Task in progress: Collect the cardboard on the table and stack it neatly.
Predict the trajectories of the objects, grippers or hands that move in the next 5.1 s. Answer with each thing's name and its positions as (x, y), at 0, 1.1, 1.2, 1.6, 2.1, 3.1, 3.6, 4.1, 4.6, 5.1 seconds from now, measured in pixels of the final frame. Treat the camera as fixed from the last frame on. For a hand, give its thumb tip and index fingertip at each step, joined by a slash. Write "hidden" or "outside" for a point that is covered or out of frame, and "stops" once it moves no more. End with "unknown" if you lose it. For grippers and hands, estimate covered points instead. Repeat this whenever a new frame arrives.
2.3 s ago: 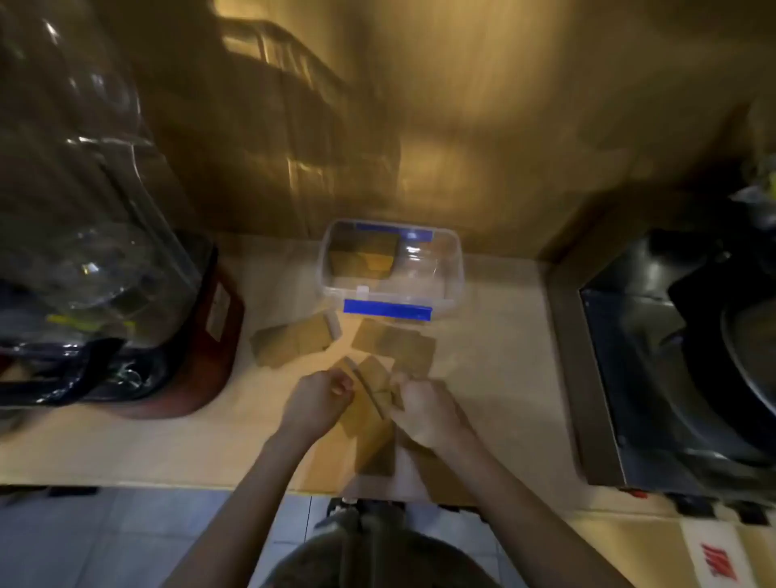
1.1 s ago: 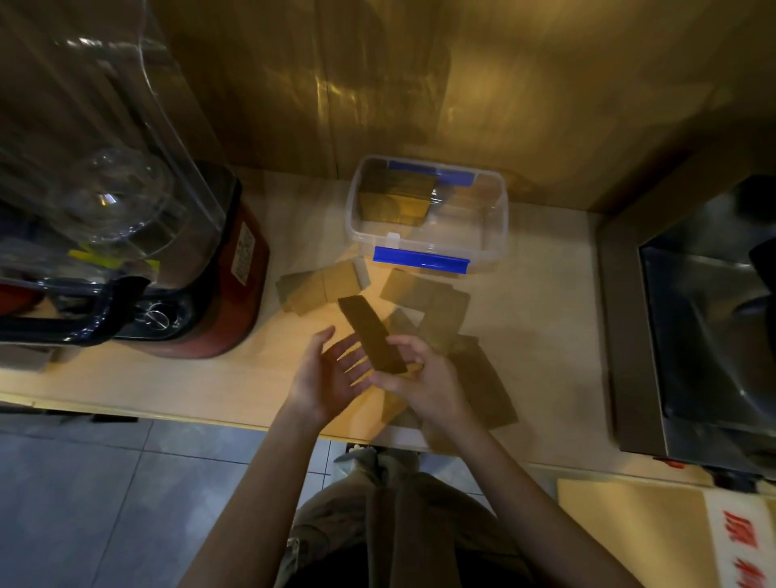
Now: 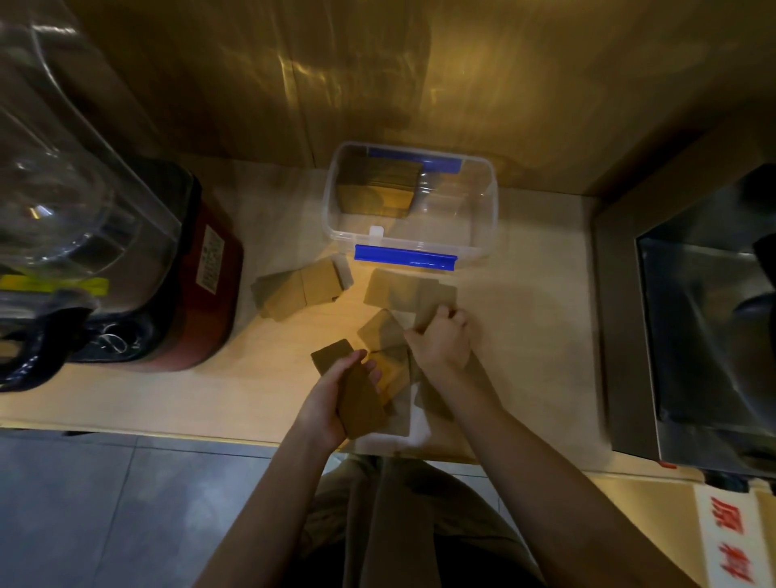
stack of brown cardboard sleeves: (350, 388) (334, 415) (331, 419) (337, 429) (369, 420) (404, 389) (401, 401) (384, 398) (352, 398) (351, 396)
brown cardboard sleeve: (434, 310) (445, 373) (445, 373) (445, 373) (445, 371) hidden hidden hidden hidden hidden
brown cardboard sleeve: (478, 382) (478, 382) (478, 382) (478, 382) (478, 382) (478, 382) (468, 384) (453, 361) (393, 343) (390, 350)
brown cardboard sleeve: (383, 333) (383, 333) (383, 333) (383, 333) (383, 333) (383, 333) (383, 333) (383, 333) (379, 355) hidden
left hand: (365, 357)/(376, 356) (335, 381)/(356, 378) (329, 384)/(350, 380) (338, 394)/(361, 386) (377, 389)/(397, 397) (411, 368)/(435, 374) (407, 376)/(427, 380) (387, 372)/(405, 377) (354, 369)/(369, 370) (348, 360)/(367, 366)
right hand: (406, 326)/(439, 312) (392, 391)/(398, 378) (379, 402)/(402, 378) (369, 412)/(409, 374) (417, 390)/(462, 369) (395, 433)/(417, 380) (455, 417)/(483, 379) (446, 390)/(468, 359) (391, 372)/(409, 345) (391, 382)/(410, 347)

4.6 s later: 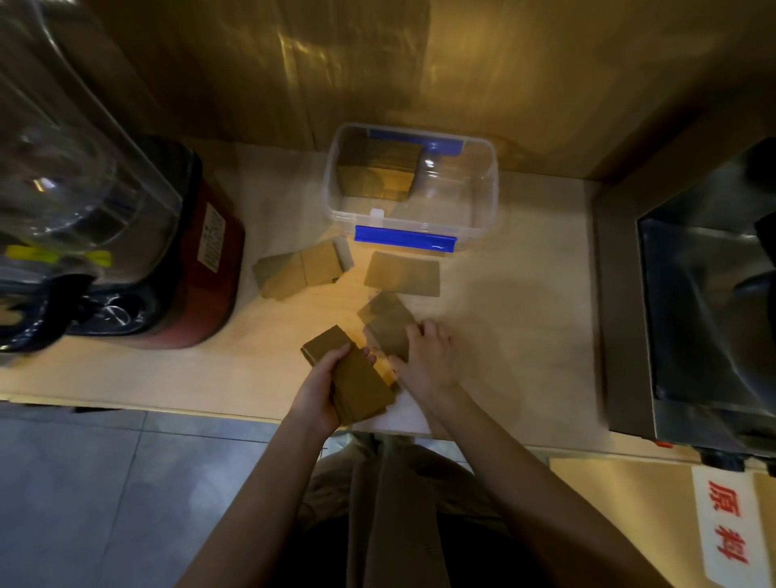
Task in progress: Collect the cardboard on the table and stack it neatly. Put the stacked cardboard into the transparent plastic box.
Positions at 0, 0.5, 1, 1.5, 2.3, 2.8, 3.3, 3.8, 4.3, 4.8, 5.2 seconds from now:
stack of brown cardboard sleeves: (350, 375) (349, 372) (353, 356) (350, 342) (346, 362) (357, 352) (368, 355) (383, 342) (414, 341) stops
brown cardboard sleeve: (393, 324) (389, 330) (370, 327) hidden hidden hidden hidden hidden hidden hidden hidden
brown cardboard sleeve: (403, 274) (403, 274) (403, 274) (403, 274) (396, 279) (405, 295) (379, 341) hidden hidden hidden hidden
left hand: (353, 346)/(368, 348) (347, 337)/(366, 343) (318, 315)/(368, 319) (354, 319)/(373, 321) (342, 337)/(360, 337) (345, 322)/(369, 326) (360, 327)/(379, 327) (391, 328)/(390, 312) (391, 353)/(392, 322) (388, 343)/(369, 309) (383, 341)/(378, 315)
right hand: (390, 352)/(408, 326) (389, 362)/(409, 328) (364, 357)/(379, 320) (358, 351)/(366, 326) (402, 296)/(396, 269) (426, 278)/(381, 279) (401, 324)/(391, 329) (400, 363)/(390, 346) (434, 355)/(436, 330) (439, 353)/(452, 321) (441, 355)/(463, 319)

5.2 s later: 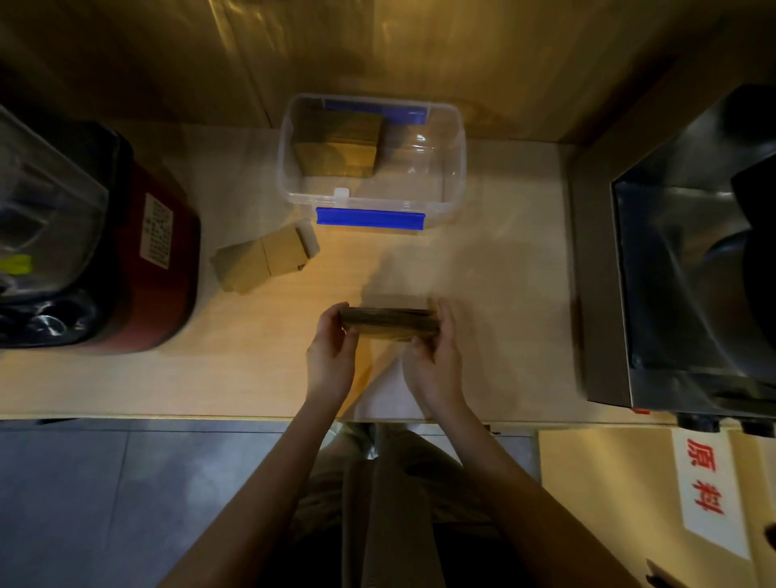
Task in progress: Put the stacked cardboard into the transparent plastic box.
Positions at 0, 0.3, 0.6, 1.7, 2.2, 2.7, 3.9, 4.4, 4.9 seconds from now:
stack of brown cardboard sleeves: (388, 323) (383, 325) (383, 326) (256, 255) (258, 260) (276, 278) (368, 312) (366, 313) (362, 293)
left hand: (353, 329)/(346, 302) (349, 329)/(337, 302) (350, 335)/(335, 305) (216, 261)/(220, 272) (239, 272)/(212, 270) (262, 302)/(247, 284) (343, 331)/(320, 287) (336, 331)/(317, 290) (329, 307)/(323, 274)
right hand: (414, 339)/(435, 299) (414, 336)/(418, 310) (415, 334)/(424, 304) (281, 244)/(286, 246) (280, 246)/(288, 240) (301, 273)/(304, 258) (393, 333)/(411, 290) (394, 330)/(404, 295) (394, 314)/(395, 285)

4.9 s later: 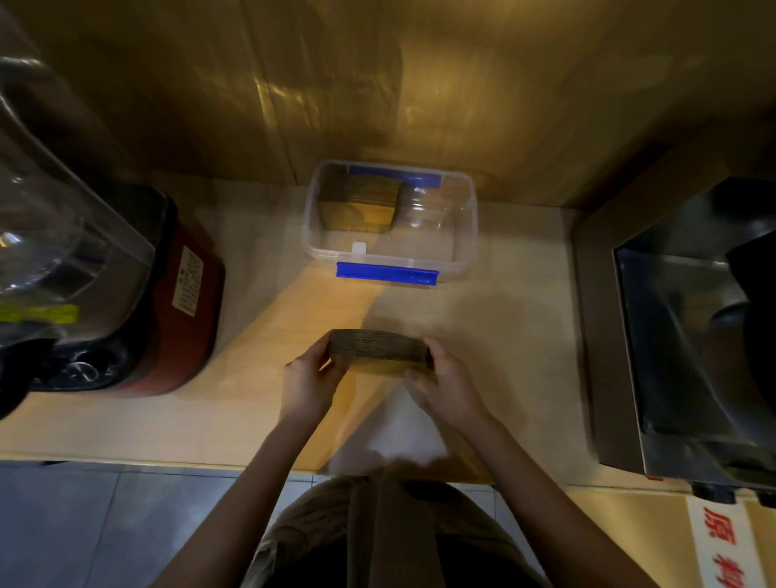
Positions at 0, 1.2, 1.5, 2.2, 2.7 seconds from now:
stack of brown cardboard sleeves: (378, 348) (359, 224) (358, 222) (356, 218) (360, 215)
left hand: (346, 361)/(341, 328) (329, 231)/(322, 197) (328, 229)/(318, 182) (325, 230)/(321, 199) (336, 225)/(325, 182)
right hand: (408, 370)/(409, 340) (381, 237)/(382, 219) (377, 240)/(388, 217) (388, 202)/(383, 203) (409, 183)/(402, 180)

